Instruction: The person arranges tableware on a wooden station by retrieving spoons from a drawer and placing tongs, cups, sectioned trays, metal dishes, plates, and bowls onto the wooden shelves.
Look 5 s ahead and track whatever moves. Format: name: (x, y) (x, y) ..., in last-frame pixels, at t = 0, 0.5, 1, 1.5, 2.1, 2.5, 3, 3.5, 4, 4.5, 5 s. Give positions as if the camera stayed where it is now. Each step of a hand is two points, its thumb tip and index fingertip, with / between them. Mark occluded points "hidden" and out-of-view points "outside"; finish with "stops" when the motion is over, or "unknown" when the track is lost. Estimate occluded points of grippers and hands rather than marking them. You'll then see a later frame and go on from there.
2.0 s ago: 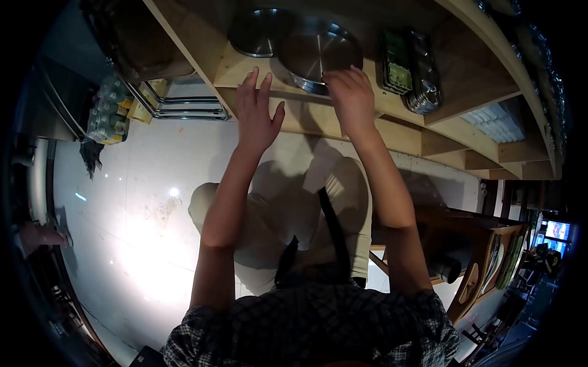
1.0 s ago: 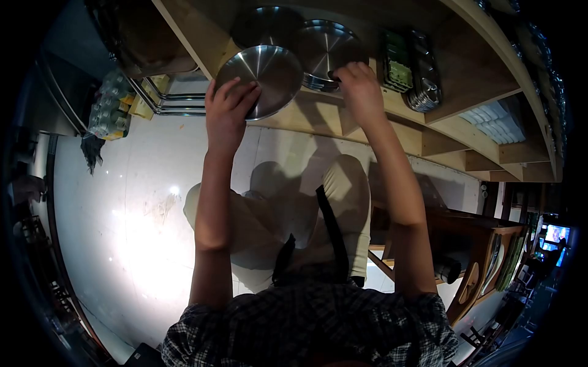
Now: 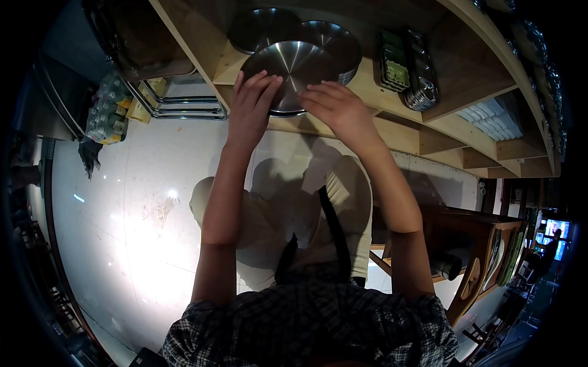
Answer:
round steel plate: (290, 75) (294, 76) (369, 108) hidden hidden outside (456, 327) (453, 289) (458, 282) (469, 272) (470, 271)
left hand: (266, 98)/(278, 80) (277, 102)/(282, 94) (220, 134)/(221, 112) unknown
right hand: (319, 111)/(308, 99) (310, 107)/(299, 95) (386, 193)/(366, 170) unknown

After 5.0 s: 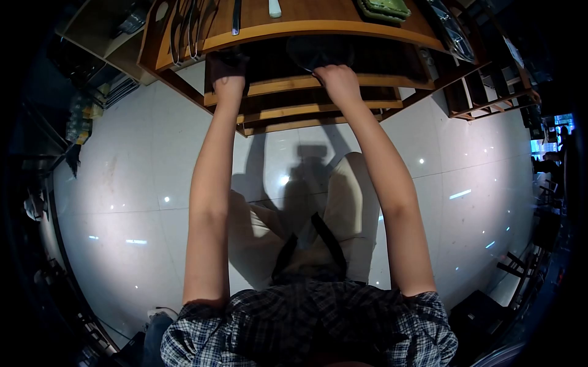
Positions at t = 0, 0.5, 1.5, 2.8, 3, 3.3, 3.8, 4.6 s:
right hand: (320, 76)/(319, 74) (307, 73)/(313, 72) (518, 105)/(477, 122) unknown

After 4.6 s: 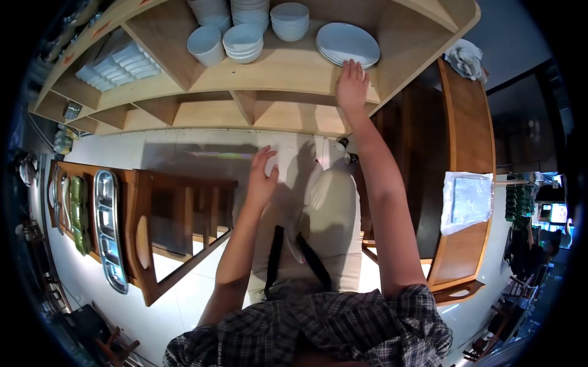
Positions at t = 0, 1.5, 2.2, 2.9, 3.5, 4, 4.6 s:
white ceramic plate: (348, 44) (302, 117) (135, 359) (126, 354) (144, 318) (168, 249) (171, 201)
left hand: (274, 167)/(274, 153) (275, 137)/(281, 125) unknown
right hand: (344, 77)/(347, 60) (320, 164)/(315, 155) unknown

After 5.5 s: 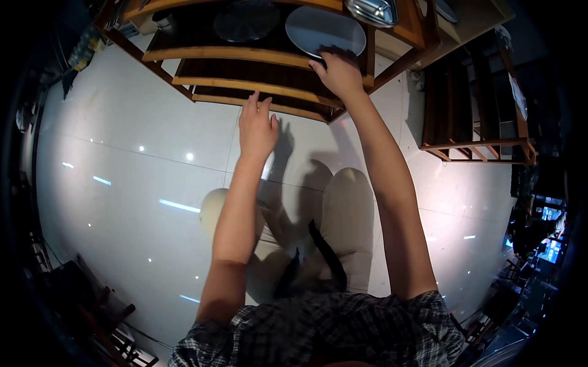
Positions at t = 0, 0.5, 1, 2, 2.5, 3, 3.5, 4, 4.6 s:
white ceramic plate: (325, 33) (350, 33) stops
left hand: (272, 117)/(270, 99) (271, 145)/(285, 123) unknown
right hand: (314, 63)/(323, 58) (380, 196)/(376, 190) (547, 255)/(543, 251) unknown

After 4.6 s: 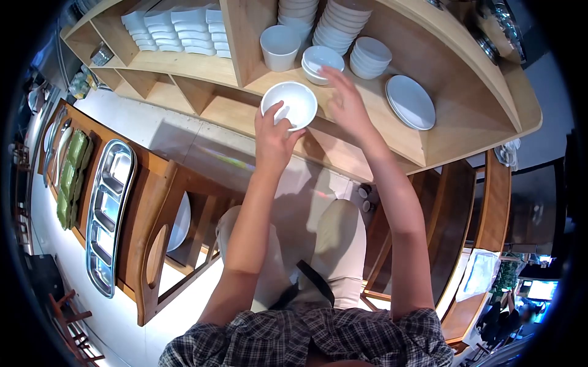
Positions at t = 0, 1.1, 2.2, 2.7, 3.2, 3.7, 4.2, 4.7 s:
small white bowl: (288, 106) (293, 112) (331, 133) hidden hidden hidden hidden hidden
small white bowl: (322, 61) (343, 55) (339, 109) (343, 116) (525, 232) hidden hidden hidden
left hand: (301, 132)/(290, 127) (302, 136)/(293, 130) (327, 143)/(321, 128) (331, 156)/(337, 122) (425, 217)/(372, 166) unknown
right hand: (326, 100)/(318, 77) (336, 75)/(338, 69) (351, 108)/(350, 93) (348, 136)/(345, 117) (446, 242)/(431, 172) unknown

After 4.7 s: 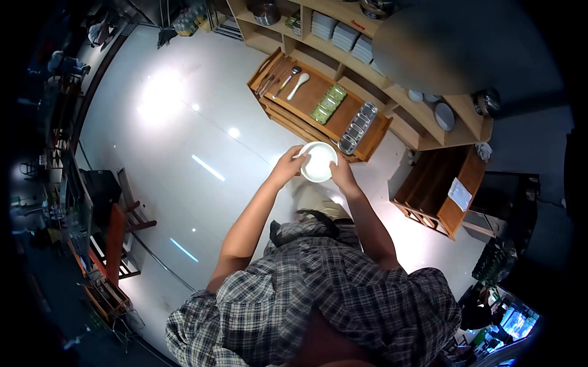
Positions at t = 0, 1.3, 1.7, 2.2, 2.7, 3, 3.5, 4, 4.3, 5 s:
small white bowl: (318, 161) (263, 133) (278, 130) (282, 127) (279, 111) (280, 109) (280, 109) (279, 109) (277, 112) hidden
left hand: (306, 154)/(305, 148) (254, 133)/(257, 126) (272, 131)/(274, 125) (276, 135)/(279, 133) (277, 117)/(278, 117) (282, 114)/(285, 108) (281, 112)/(285, 105) (281, 116)/(278, 114) (277, 124)/(279, 121) (244, 135)/(249, 136)
right hand: (330, 161)/(327, 150) (271, 141)/(275, 132) (283, 134)/(286, 130) (287, 131)/(288, 126) (286, 130)/(295, 128) (286, 135)/(291, 133) (285, 135)/(292, 132) (286, 134)/(289, 132) (282, 130)/(286, 128) (266, 173)/(269, 168)

